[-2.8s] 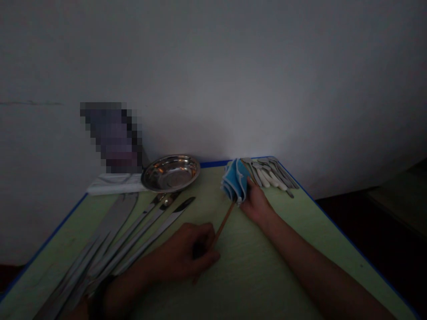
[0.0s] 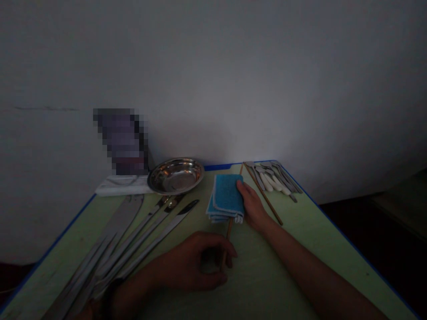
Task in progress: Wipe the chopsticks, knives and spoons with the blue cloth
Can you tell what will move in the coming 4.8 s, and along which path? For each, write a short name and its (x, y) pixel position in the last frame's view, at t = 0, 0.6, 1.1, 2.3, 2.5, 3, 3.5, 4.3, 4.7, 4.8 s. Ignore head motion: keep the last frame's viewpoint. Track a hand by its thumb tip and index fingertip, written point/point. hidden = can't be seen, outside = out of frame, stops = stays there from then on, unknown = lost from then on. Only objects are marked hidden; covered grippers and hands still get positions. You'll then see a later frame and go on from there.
blue cloth: (226, 197) (226, 199) (225, 199) (225, 199) (225, 199) (225, 199) (225, 199) (221, 201) (235, 188) (239, 186)
wooden chopstick: (231, 223) (232, 213) (231, 213) (231, 215) (231, 215) (231, 216) (231, 214) (234, 191) (232, 230) (233, 229)
left hand: (222, 282)/(234, 264) (228, 260)/(232, 258) (228, 261)/(231, 260) (220, 262)/(232, 265) (220, 261)/(232, 267) (220, 264)/(232, 267) (224, 261)/(233, 269) (223, 238)/(234, 239) (229, 274)/(231, 287) (230, 274)/(229, 289)
right hand: (238, 181)/(231, 182) (238, 182)/(230, 182) (237, 182)/(229, 182) (237, 183)/(229, 182) (237, 182)/(229, 182) (236, 183)/(229, 183) (236, 182)/(229, 183) (228, 193)/(224, 190) (245, 179)/(236, 179) (247, 180)/(238, 178)

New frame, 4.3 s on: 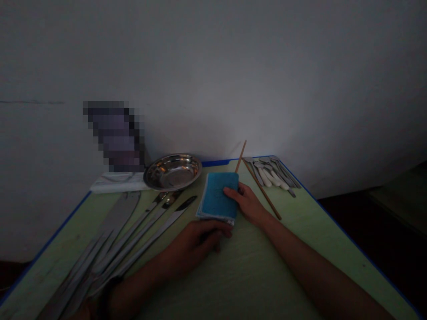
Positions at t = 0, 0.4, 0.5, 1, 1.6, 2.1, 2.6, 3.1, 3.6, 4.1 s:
blue cloth: (219, 196) (232, 184) (237, 182) (232, 185) (230, 187) stops
wooden chopstick: (232, 186) (230, 226) (230, 224) (230, 224) (226, 229) stops
left hand: (221, 234)/(231, 234) (227, 269)/(229, 282) (228, 269)/(226, 284) (227, 248)/(227, 260) (228, 253)/(220, 272) (229, 254)/(222, 273) stops
right hand: (226, 189)/(221, 186) (243, 174)/(234, 174) (245, 175)/(236, 173) (242, 176)/(233, 174) (240, 177)/(231, 176) stops

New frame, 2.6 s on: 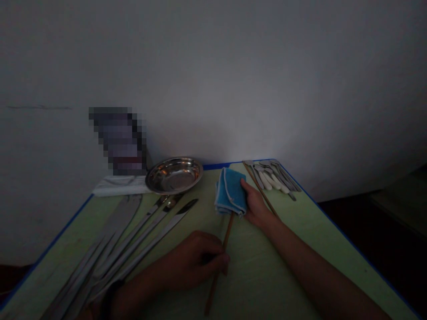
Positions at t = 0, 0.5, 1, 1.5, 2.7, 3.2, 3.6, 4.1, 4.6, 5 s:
blue cloth: (232, 191) (231, 191) (231, 192) (230, 191) (230, 191) (236, 187) (224, 199) (233, 188) (240, 185) (235, 189)
left hand: (231, 260)/(223, 276) (230, 260)/(221, 277) (230, 261)/(223, 276) (230, 261)/(222, 276) (229, 261)/(215, 277) (231, 262)/(220, 275) (232, 257)/(227, 268) (229, 264)/(220, 276) outside/(238, 264) (223, 316)/(237, 277)

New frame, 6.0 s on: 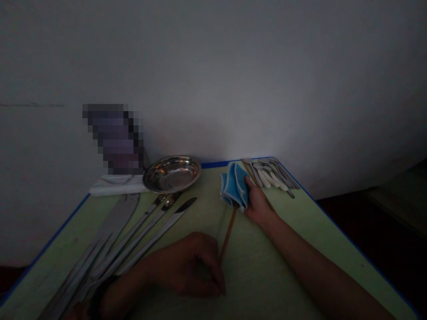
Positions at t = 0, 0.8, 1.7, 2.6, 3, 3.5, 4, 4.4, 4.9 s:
blue cloth: (235, 187) (230, 188) (232, 190) (228, 189) (236, 183) (242, 185) (229, 186) (227, 186) (226, 188)
wooden chopstick: (230, 228) (229, 221) (229, 230) (230, 218) (233, 221) (236, 220) (233, 219) stops
left hand: (223, 295)/(226, 294) (226, 251)/(233, 246) (225, 276)/(229, 270) (228, 276)/(233, 256) (228, 276)/(234, 266) (229, 283)/(234, 271) (229, 278)/(234, 267) stops
right hand: (243, 177)/(234, 176) (238, 180)/(231, 176) (239, 178)/(230, 178) (235, 181)/(231, 179) (244, 176)/(237, 176) (244, 174)/(241, 178) (236, 180)/(233, 178) stops

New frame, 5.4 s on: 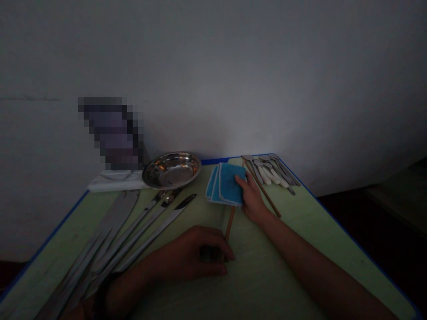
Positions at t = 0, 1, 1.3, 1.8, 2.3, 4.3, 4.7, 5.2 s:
blue cloth: (225, 184) (224, 187) (226, 185) (230, 182) (230, 181) hidden (225, 183) (219, 191)
wooden chopstick: (231, 218) (229, 218) (229, 219) (228, 221) (230, 221) (231, 219) (229, 219) (228, 197)
left hand: (228, 277)/(233, 267) (229, 276)/(233, 266) (228, 276)/(231, 276) (225, 272)/(225, 276) (223, 261)/(228, 265) (223, 293)/(227, 273) (223, 294)/(228, 271) (225, 239)/(226, 237)

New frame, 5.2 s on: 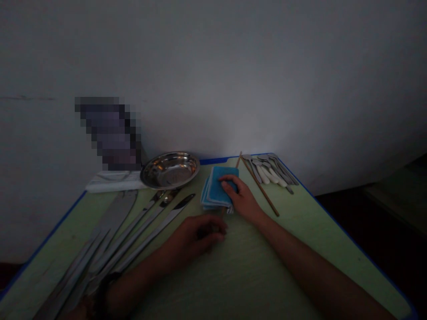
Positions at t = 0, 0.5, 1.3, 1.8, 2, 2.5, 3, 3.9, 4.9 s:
blue cloth: (219, 189) (217, 191) (221, 184) (221, 186) (221, 185) (218, 189) (221, 187) (195, 169) (204, 175)
wooden chopstick: (228, 196) (227, 197) (227, 212) (227, 210) (227, 209) (225, 212) (227, 218) (199, 206) (205, 200)
left hand: (224, 238)/(226, 235) (225, 240)/(224, 247) (226, 261)/(230, 247) (226, 257)/(230, 246) (224, 250)/(228, 246) (223, 252)/(229, 260) (224, 252)/(234, 247) (197, 221)/(205, 218) (207, 216)/(204, 217)
right hand: (225, 183)/(220, 180) (224, 184)/(220, 182) (224, 184)/(227, 173) (222, 186)/(225, 177) (222, 186)/(225, 176) (220, 189)/(222, 179) (233, 177)/(225, 174) (201, 161)/(193, 159) (213, 159)/(213, 156)

